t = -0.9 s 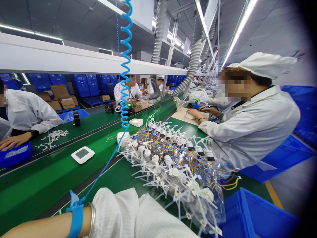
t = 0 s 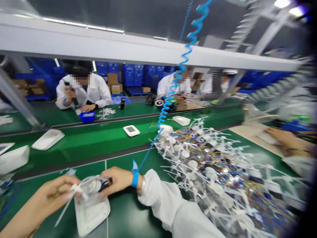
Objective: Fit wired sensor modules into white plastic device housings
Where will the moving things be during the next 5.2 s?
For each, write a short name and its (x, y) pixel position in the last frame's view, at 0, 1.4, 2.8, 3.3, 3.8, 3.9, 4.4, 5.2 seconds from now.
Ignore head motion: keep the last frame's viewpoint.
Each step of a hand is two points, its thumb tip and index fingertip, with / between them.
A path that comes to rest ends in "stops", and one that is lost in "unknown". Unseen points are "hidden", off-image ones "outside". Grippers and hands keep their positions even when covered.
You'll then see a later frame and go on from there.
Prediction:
wired sensor module with tubes: (95, 186) (78, 191) (91, 187) (99, 185) (93, 186) (94, 186) (94, 187) (82, 197)
left hand: (72, 193)/(78, 185) (73, 201)/(76, 197) (84, 201)/(85, 192) (95, 188)/(97, 187) (96, 202)/(91, 178) (96, 203)/(91, 178) (96, 204)/(92, 178) (79, 201)/(86, 185)
right hand: (101, 198)/(96, 186) (80, 199)/(80, 199) (100, 188)/(101, 189) (99, 191)/(99, 187) (101, 190)/(102, 189) (101, 193)/(100, 188) (101, 194)/(102, 192) (101, 190)/(108, 193)

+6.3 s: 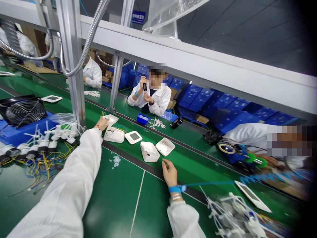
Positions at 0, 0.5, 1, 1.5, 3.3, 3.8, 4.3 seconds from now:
white plastic housing: (165, 147) (171, 153) (151, 176) (97, 235) (113, 229) stops
wired sensor module with tubes: hidden hidden hidden (41, 145) (112, 193) (128, 203) (141, 210)
right hand: (163, 163)/(162, 161) (175, 155)/(177, 155) unknown

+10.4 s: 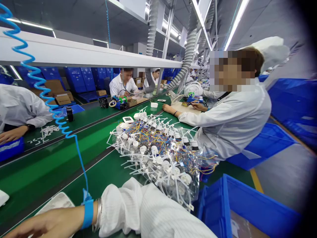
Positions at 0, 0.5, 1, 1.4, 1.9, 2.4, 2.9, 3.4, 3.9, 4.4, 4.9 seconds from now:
white plastic housing: (57, 204) (57, 204) (57, 204) (57, 204) (41, 234) (39, 236) (40, 236) outside (41, 234) outside outside
wired sensor module with tubes: hidden hidden (51, 208) (49, 210) (45, 214) (39, 224) (40, 223) (39, 224) (43, 220) (47, 215) (47, 215)

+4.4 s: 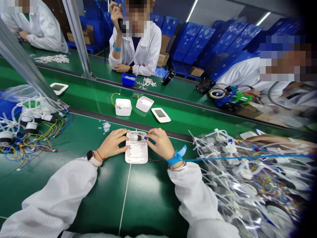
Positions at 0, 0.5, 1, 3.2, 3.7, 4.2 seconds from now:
white plastic housing: (136, 148) (136, 148) (139, 150) (147, 151) (149, 153) (150, 156)
left hand: (129, 145)/(130, 141) (132, 142)/(135, 136) (138, 140)/(137, 141) unknown
right hand: (146, 140)/(146, 138) (143, 142)/(142, 141) (141, 144)/(144, 142) (142, 142)/(146, 147) unknown

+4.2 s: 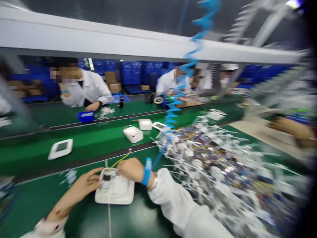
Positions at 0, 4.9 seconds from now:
left hand: (102, 184)/(106, 169) (164, 110)/(160, 109)

